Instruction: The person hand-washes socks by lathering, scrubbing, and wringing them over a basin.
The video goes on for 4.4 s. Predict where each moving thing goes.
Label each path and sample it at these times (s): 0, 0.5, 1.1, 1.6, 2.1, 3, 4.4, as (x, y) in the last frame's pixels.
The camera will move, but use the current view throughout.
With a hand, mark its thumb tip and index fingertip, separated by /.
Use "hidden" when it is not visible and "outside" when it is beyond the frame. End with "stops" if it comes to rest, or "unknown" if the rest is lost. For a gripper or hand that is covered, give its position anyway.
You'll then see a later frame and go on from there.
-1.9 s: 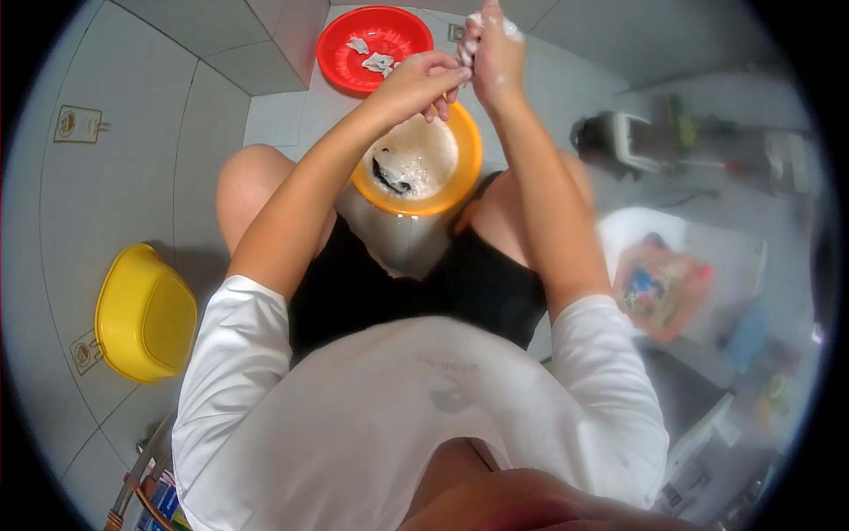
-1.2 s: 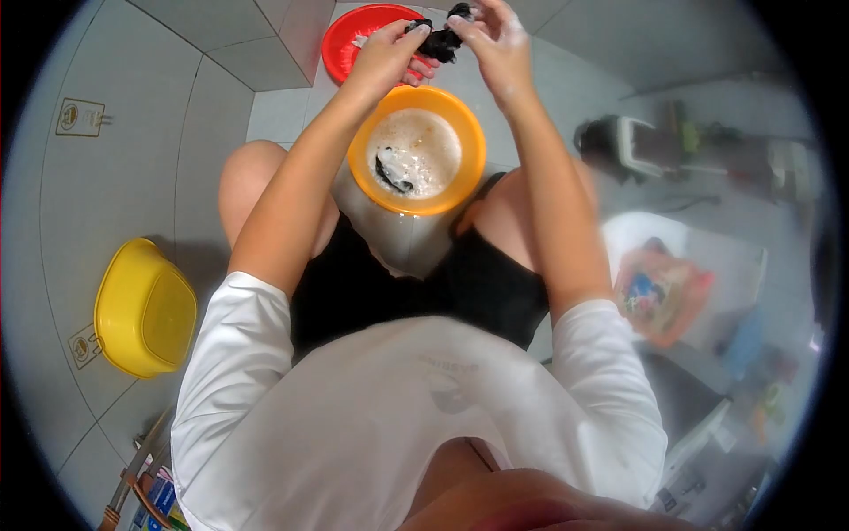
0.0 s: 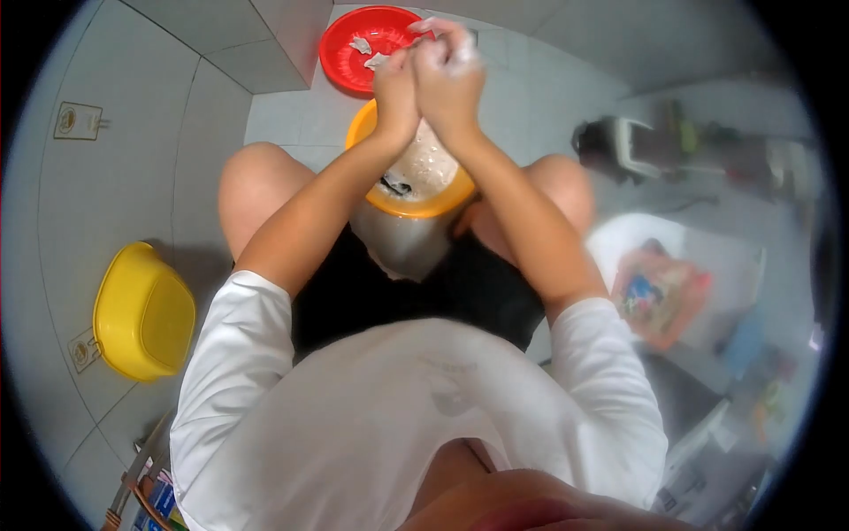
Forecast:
black sock: (419, 46) (441, 90) (440, 103) (439, 115) (431, 98) (402, 55) (396, 55)
left hand: (420, 46)/(437, 67) (424, 48)/(441, 65) (410, 55)/(423, 58) (426, 62)/(437, 60) (426, 57)/(434, 64) (394, 42)/(402, 42) (396, 27)/(413, 31)
right hand: (431, 41)/(433, 26) (441, 45)/(436, 34) (414, 63)/(405, 53) (434, 50)/(425, 41) (435, 49)/(423, 37) (394, 59)/(379, 48) (409, 51)/(402, 38)

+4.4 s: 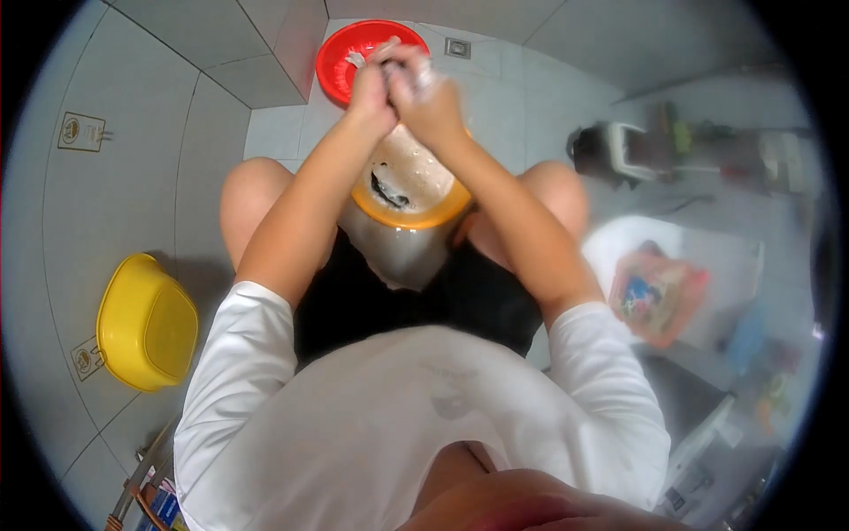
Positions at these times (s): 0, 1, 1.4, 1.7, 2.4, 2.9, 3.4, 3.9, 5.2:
black sock: (391, 70) (416, 49) (446, 55) (441, 37) (405, 61) (395, 33) (462, 69) (496, 59) (450, 81)
left hand: (390, 43)/(406, 47) (392, 15)/(386, 33) (409, 55)/(396, 41) (395, 40)/(394, 25) (393, 30)/(405, 22) (329, 9)/(340, 5) (428, 56)/(450, 55) (480, 103)/(464, 98) (443, 94)/(438, 90)
right hand: (403, 67)/(396, 55) (439, 52)/(449, 19) (491, 46)/(508, 9) (511, 42)/(519, 15) (429, 88)/(437, 64) (446, 51)/(445, 45) (448, 37)/(443, 27) (504, 24)/(488, 58) (454, 39)/(444, 32)

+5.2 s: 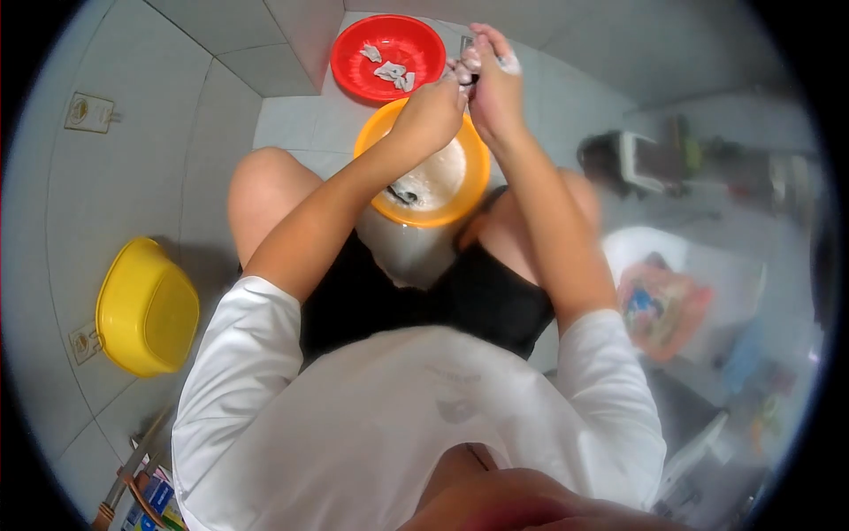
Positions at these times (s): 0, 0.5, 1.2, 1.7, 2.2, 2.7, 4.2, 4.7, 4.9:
black sock: (470, 80) (495, 88) (477, 98) (475, 99) (469, 73) (442, 165) (368, 65) stops
left hand: (461, 92)/(456, 88) (494, 94)/(492, 107) (471, 79)/(462, 107) (472, 86)/(458, 112) (466, 68)/(470, 93) (447, 154)/(443, 157) (407, 194)/(405, 193) (410, 203)/(407, 200) (406, 204)/(405, 200)
right hand: (477, 38)/(466, 30) (530, 43)/(520, 33) (507, 46)/(521, 57) (533, 35)/(526, 58) (483, 37)/(483, 29) (442, 158)/(447, 154) (410, 188)/(411, 188) (426, 191)/(426, 188) (425, 192)/(427, 190)

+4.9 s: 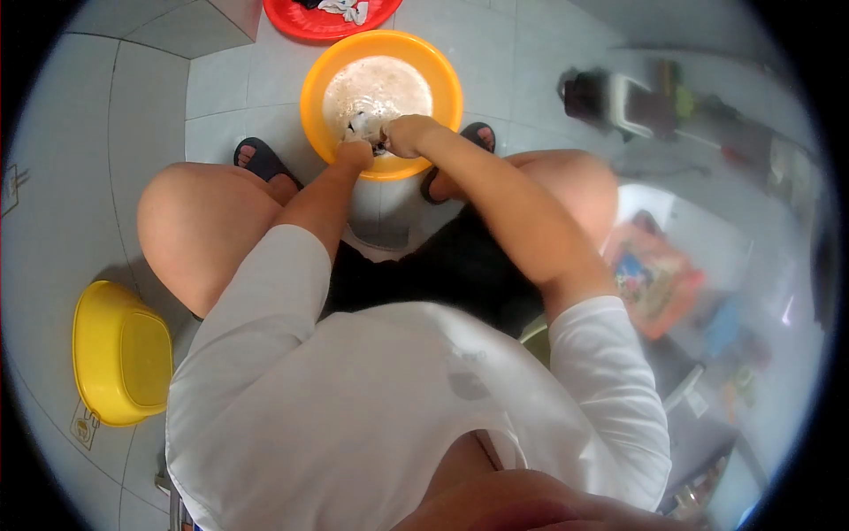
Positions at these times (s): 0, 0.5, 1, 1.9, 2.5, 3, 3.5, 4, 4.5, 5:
white sock: (370, 133) (377, 134) (378, 117) (395, 24) outside outside (410, 15) (375, 6) (378, 33) (380, 30)
left hand: (367, 153)/(366, 148) (364, 160)/(363, 153) (370, 126)/(359, 121) (403, 15)/outside (414, 5)/(413, 2) (381, 15)/outside (437, 22)/outside outside (412, 4)/outside (397, 0)/outside
right hand: (391, 147)/(392, 143) (390, 141)/(388, 135) (396, 125)/(394, 120) (436, 69)/(425, 43) outside outside outside outside outside outside

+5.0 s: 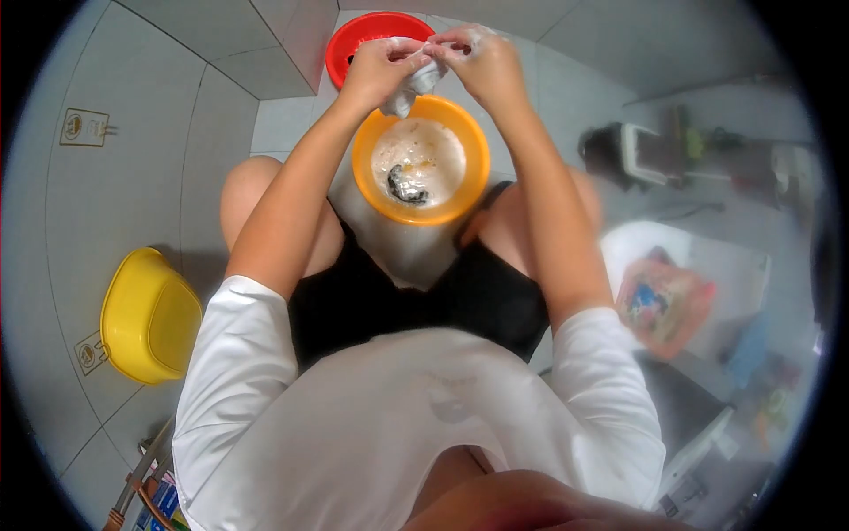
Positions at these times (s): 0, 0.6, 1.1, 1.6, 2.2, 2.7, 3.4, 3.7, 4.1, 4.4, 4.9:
white sock: (418, 78) (418, 77) (410, 70) (415, 69) (413, 69) (415, 73) (423, 66) (435, 58) (443, 76) (431, 58) (427, 77)
left hand: (429, 58)/(427, 51) (429, 54)/(426, 50) (417, 47)/(415, 45) (426, 59)/(416, 51) (427, 60)/(419, 49) (417, 54)/(413, 50) (415, 38)/(421, 39) (415, 33)/(430, 34) (432, 50)/(436, 45) (420, 40)/(426, 38) (419, 37)/(430, 37)
right hand: (433, 50)/(438, 42) (448, 43)/(447, 39) (450, 37)/(452, 34) (430, 56)/(438, 48) (431, 55)/(438, 50) (455, 37)/(460, 37) (446, 29)/(441, 30) (450, 21)/(441, 25) (443, 24)/(437, 27) (447, 28)/(443, 23) (444, 34)/(444, 26)

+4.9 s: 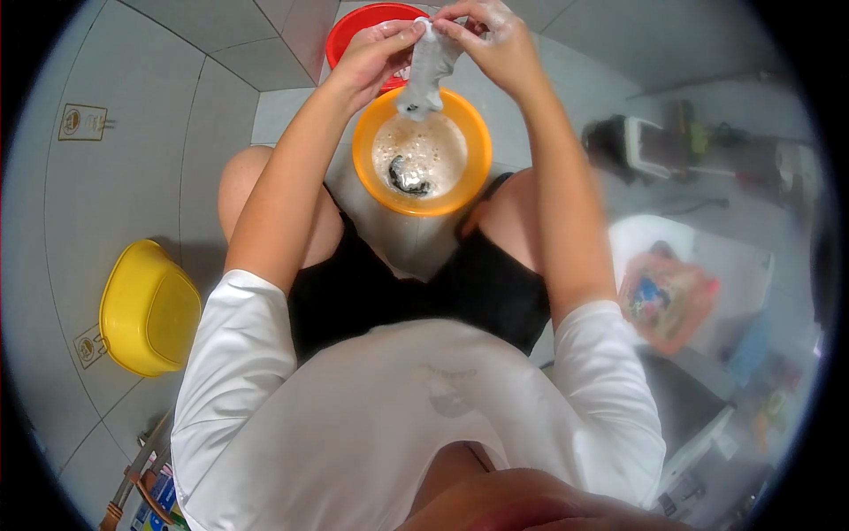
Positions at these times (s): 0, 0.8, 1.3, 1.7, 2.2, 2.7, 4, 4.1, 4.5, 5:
white sock: (427, 66) (418, 51) (436, 52) (415, 48) (412, 57) (419, 62) (412, 64) (422, 61) (418, 72) (392, 63)
left hand: (419, 26)/(430, 27) (411, 20)/(415, 15) (417, 27)/(415, 22) (402, 15)/(404, 12) (410, 23)/(405, 19) (414, 26)/(417, 27) (394, 25)/(398, 24) (405, 29)/(409, 28) (415, 33)/(416, 40) (390, 23)/(387, 32)
right hand: (445, 23)/(445, 15) (441, 27)/(441, 14) (433, 33)/(432, 8) (428, 32)/(431, 21) (423, 25)/(429, 18) (429, 23)/(433, 22) (407, 36)/(415, 32) (423, 26)/(428, 24) (421, 33)/(423, 35) (400, 32)/(406, 37)

